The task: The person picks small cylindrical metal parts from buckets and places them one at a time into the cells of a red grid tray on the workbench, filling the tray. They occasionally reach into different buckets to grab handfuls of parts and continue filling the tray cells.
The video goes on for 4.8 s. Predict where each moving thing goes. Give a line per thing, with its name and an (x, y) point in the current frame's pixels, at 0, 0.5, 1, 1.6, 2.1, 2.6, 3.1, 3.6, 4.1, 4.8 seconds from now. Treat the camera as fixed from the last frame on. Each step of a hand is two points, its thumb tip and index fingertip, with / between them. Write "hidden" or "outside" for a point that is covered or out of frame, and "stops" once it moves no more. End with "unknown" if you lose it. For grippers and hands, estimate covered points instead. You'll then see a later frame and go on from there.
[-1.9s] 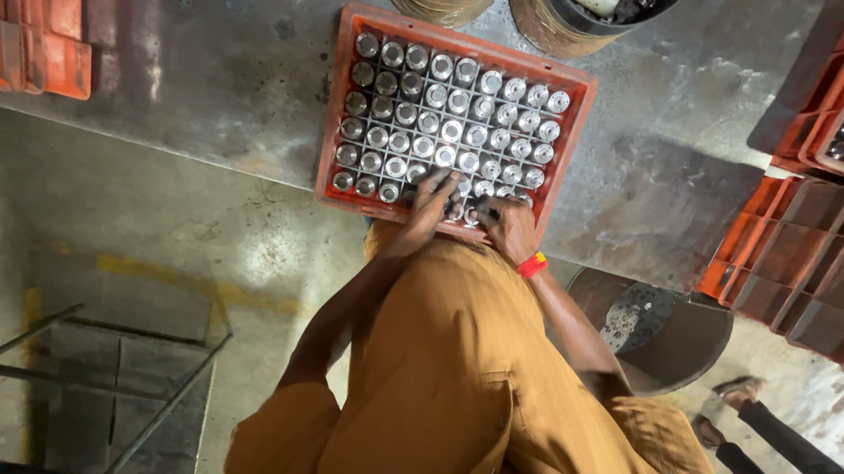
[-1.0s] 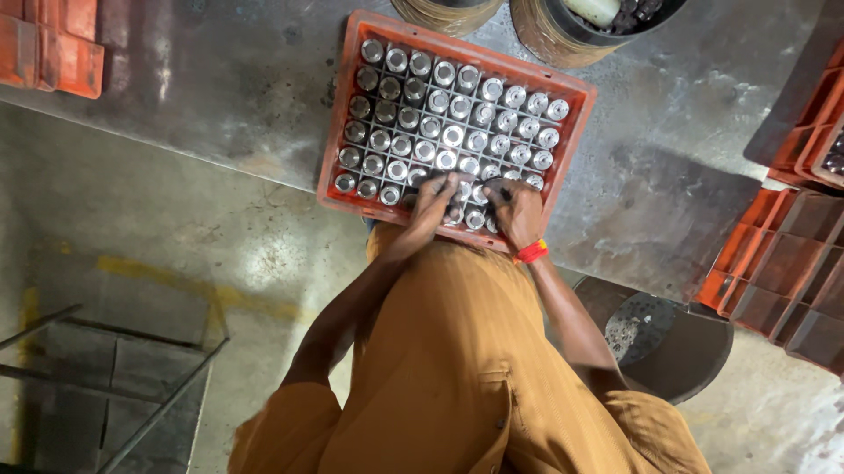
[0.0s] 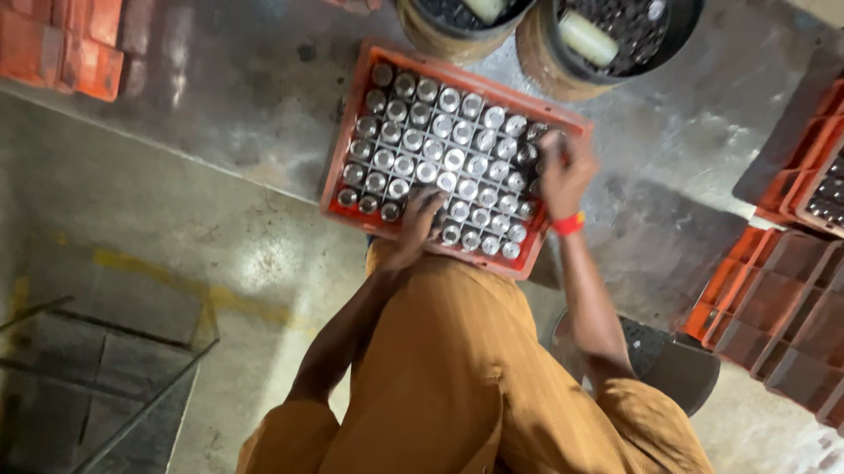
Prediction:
handful of small dark parts: hidden hidden outside (464, 189) (455, 215) (441, 208) (446, 204) (444, 195) (441, 198) (472, 212)
left hand: (443, 198)/(446, 199) (419, 182)/(426, 183) (437, 182)/(439, 186) (465, 170)/(489, 175) (463, 192)/(480, 194) (448, 181)/(459, 187) (451, 180)/(462, 186) (449, 175)/(460, 174) (445, 175)/(452, 183) (483, 215)/(486, 199)
right hand: (547, 131)/(551, 130) outside outside (482, 170)/(467, 164) (455, 209)/(458, 203) (501, 169)/(507, 166) (490, 182)/(494, 172) (509, 144)/(514, 139) (517, 146)/(523, 144) (485, 216)/(483, 208)

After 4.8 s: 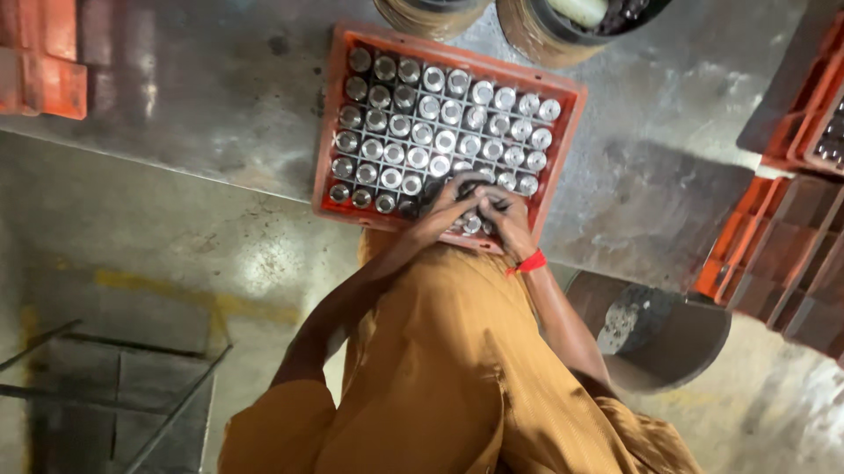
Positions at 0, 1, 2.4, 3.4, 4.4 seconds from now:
handful of small dark parts: (468, 192) (470, 206) (464, 192) (451, 187) (454, 182)
left hand: (480, 194)/(481, 177) (482, 203)/(488, 199) (470, 173)/(478, 171) (457, 160)/(465, 170) (464, 165)/(475, 164)
right hand: (482, 195)/(479, 187) (497, 211)/(500, 200) (498, 176)/(507, 170) (512, 147)/(519, 141) (519, 124)/(524, 117)

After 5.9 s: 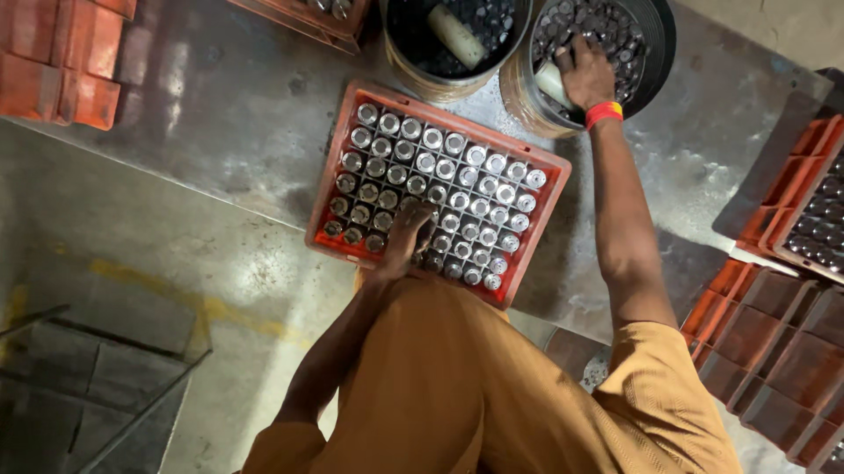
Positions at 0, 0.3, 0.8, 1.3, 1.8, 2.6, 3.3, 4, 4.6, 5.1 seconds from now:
handful of small dark parts: hidden (617, 47) (449, 239) (466, 266) (450, 255) (455, 250) (458, 244) (468, 230) (458, 234) (459, 230)
left hand: (426, 211)/(433, 213) (426, 208)/(429, 212) (452, 206)/(471, 209) (476, 235)/(489, 241) (455, 233)/(464, 237) (461, 233)/(473, 238) (466, 228)/(481, 227) (487, 236)/(482, 227) (467, 214)/(475, 218) (465, 214)/(478, 215)
right hand: (549, 33)/(570, 17) outside/(616, 13) (457, 214)/(455, 213) (479, 257)/(476, 255) (491, 290)/(493, 283) (495, 273)/(502, 267) (513, 250)/(521, 244) (477, 252)/(483, 240) (523, 212)/(530, 208) (514, 219)/(522, 211)

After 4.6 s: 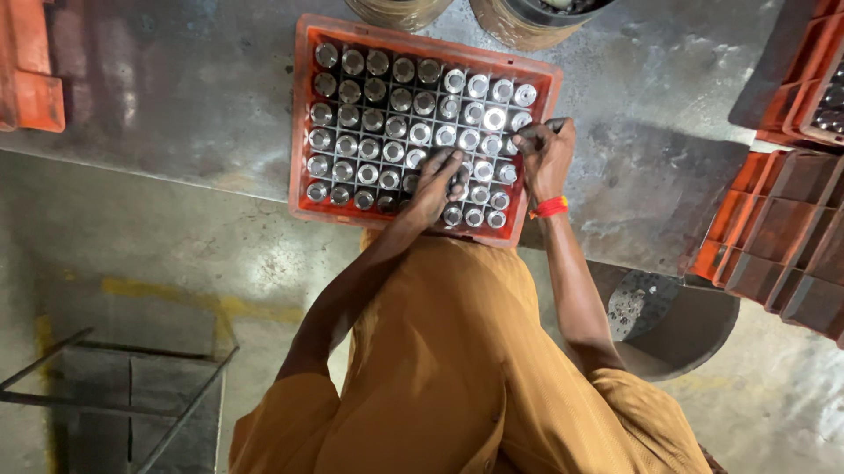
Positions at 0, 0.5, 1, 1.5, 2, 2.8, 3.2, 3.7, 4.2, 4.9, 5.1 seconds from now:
pale plastic cylinder: outside outside outside outside outside outside outside (545, 168) (526, 206) (542, 183) (518, 174)
handful of small dark parts: (454, 178) (454, 173) (451, 173) (444, 176) (441, 164) hidden hidden hidden hidden hidden hidden
left hand: (459, 154)/(468, 158) (457, 154)/(471, 153) (454, 155)/(466, 144) (450, 157)/(460, 158) (444, 148)/(452, 145) (325, 117)/(303, 117) (342, 116)/(322, 119) (335, 108)/(322, 116) (309, 134)/(288, 130) stops
right hand: (518, 139)/(525, 133) (509, 148)/(516, 138) (529, 108)/(534, 104) (529, 101)/(534, 96) (552, 98)/(541, 103) outside outside (557, 166)/(577, 144) (514, 219)/(545, 197) (515, 198)/(540, 186) (510, 186)/(533, 169)

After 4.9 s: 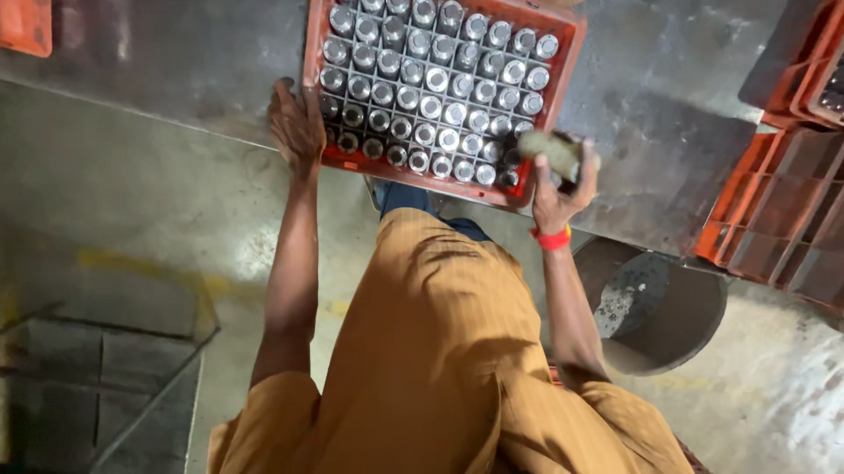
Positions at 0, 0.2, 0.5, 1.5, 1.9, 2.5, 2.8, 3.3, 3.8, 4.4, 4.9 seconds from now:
pale plastic cylinder: (551, 151) (527, 141) (540, 151) (592, 79) (535, 65) (564, 28) (584, 36) (553, 2) (492, 49) (493, 91) (496, 123)
left hand: (307, 80)/(291, 81) (310, 79)/(291, 83) (312, 80)/(294, 84) (311, 80)/(294, 84) (313, 81)/(295, 82) (313, 82)/(295, 82) (313, 82)/(296, 82) (315, 85)/(298, 84) (319, 88)/(303, 88) (330, 93)/(311, 92) (333, 92)/(314, 100)
right hand: (526, 160)/(552, 147) (522, 146)/(548, 127) (533, 153)/(557, 137) (561, 86)/(595, 62) (535, 63)/(565, 33) (556, 27)/outside (577, 33)/(607, 8) (525, 7)/outside (488, 45)/(513, 9) (486, 89)/(513, 62) (485, 115)/(509, 96)

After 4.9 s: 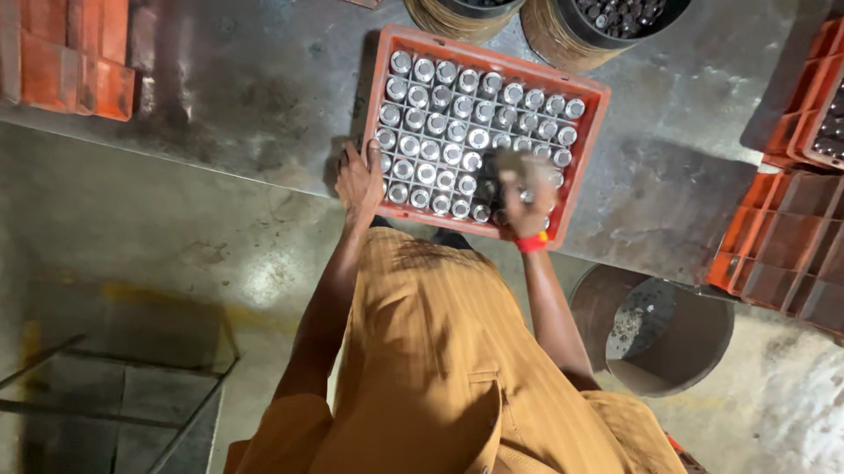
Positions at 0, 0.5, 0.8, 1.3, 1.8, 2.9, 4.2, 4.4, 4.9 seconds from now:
pale plastic cylinder: (522, 169) (538, 194) (542, 196) (535, 218) (493, 195) (468, 151) (507, 90) (512, 96) (520, 75)
right hand: (517, 166)/(540, 151) (519, 195)/(543, 180) (526, 199)/(549, 186) (513, 222)/(532, 211) (480, 209)/(492, 192) (470, 152)/(485, 133) (491, 93)/(513, 65) (505, 94)/(530, 63) (520, 69)/(553, 38)

